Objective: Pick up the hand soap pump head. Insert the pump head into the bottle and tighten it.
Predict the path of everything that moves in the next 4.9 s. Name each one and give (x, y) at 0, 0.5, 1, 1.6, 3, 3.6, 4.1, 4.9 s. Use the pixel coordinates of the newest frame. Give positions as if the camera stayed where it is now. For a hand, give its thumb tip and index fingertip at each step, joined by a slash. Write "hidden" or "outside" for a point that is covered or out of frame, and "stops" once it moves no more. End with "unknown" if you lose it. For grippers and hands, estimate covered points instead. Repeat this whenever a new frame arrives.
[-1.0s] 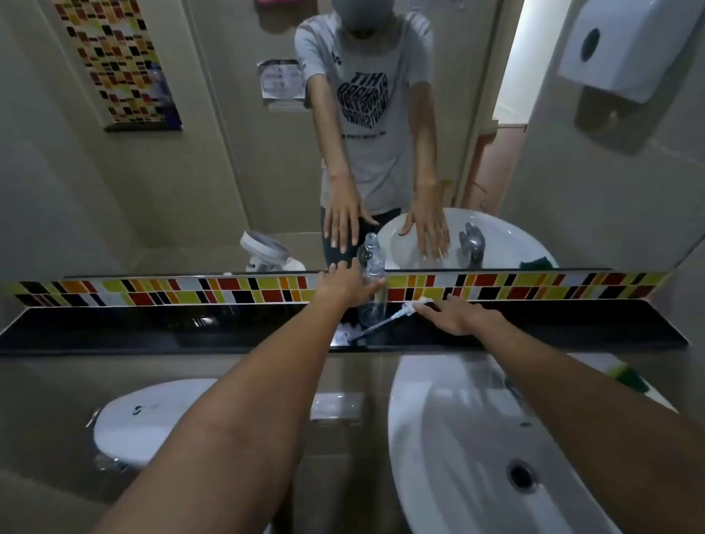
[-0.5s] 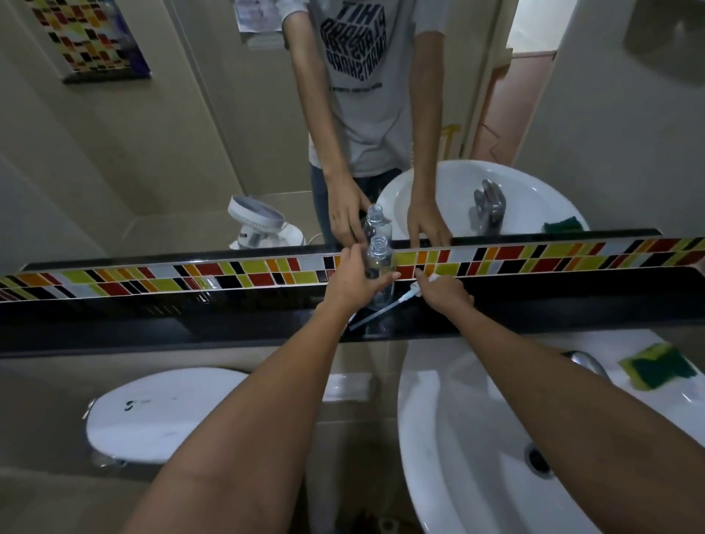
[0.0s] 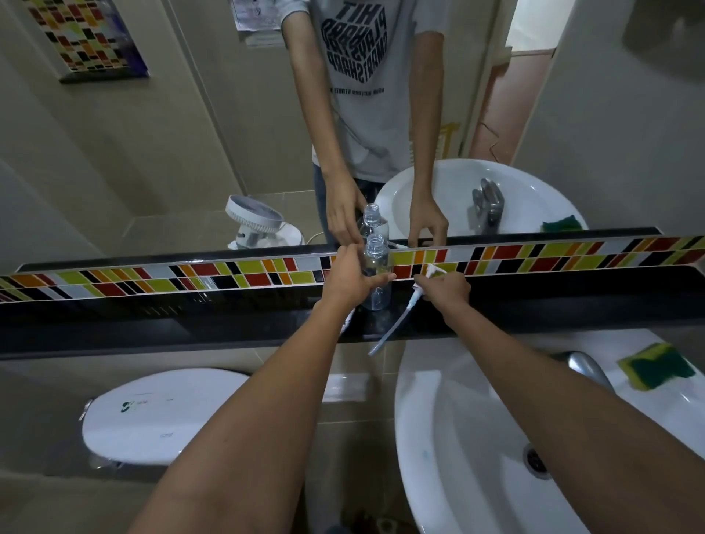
white soap pump head with tube: (421, 286) (446, 223) (422, 133) (383, 208) (378, 245) stops
left hand: (398, 277)/(368, 253) (398, 283)/(373, 258) (396, 286)/(374, 259) (393, 284)/(373, 261) (395, 284)/(377, 262) (386, 284)/(376, 260) (378, 269)/(376, 257) (393, 285)/(377, 261)
right hand: (414, 279)/(424, 285) (445, 221)/(452, 214) (420, 134)/(429, 127) (379, 215)/(386, 202) (380, 241)/(393, 239) (365, 262)/(374, 235) (364, 266)/(374, 236) (376, 253)/(382, 228)

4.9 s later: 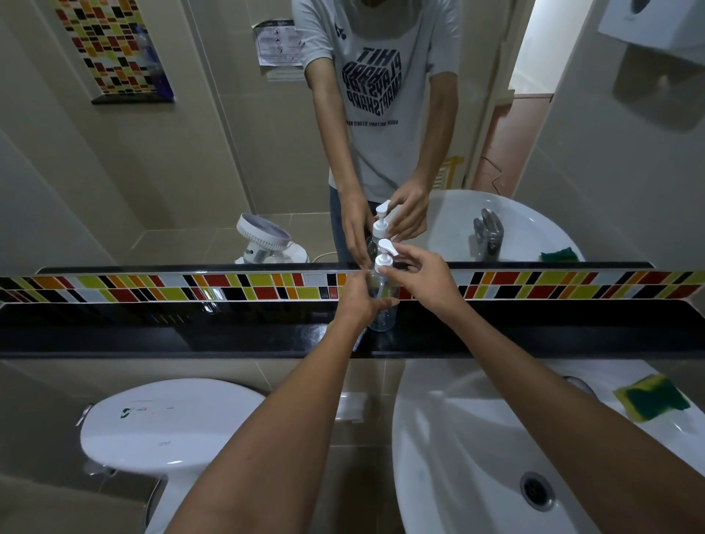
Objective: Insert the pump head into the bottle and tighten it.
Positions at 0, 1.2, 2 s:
left hand: (395, 302)/(381, 280) (395, 302)/(382, 280) (388, 326)/(356, 286)
right hand: (382, 271)/(388, 248) (376, 270)/(389, 254) (373, 281)/(406, 253)

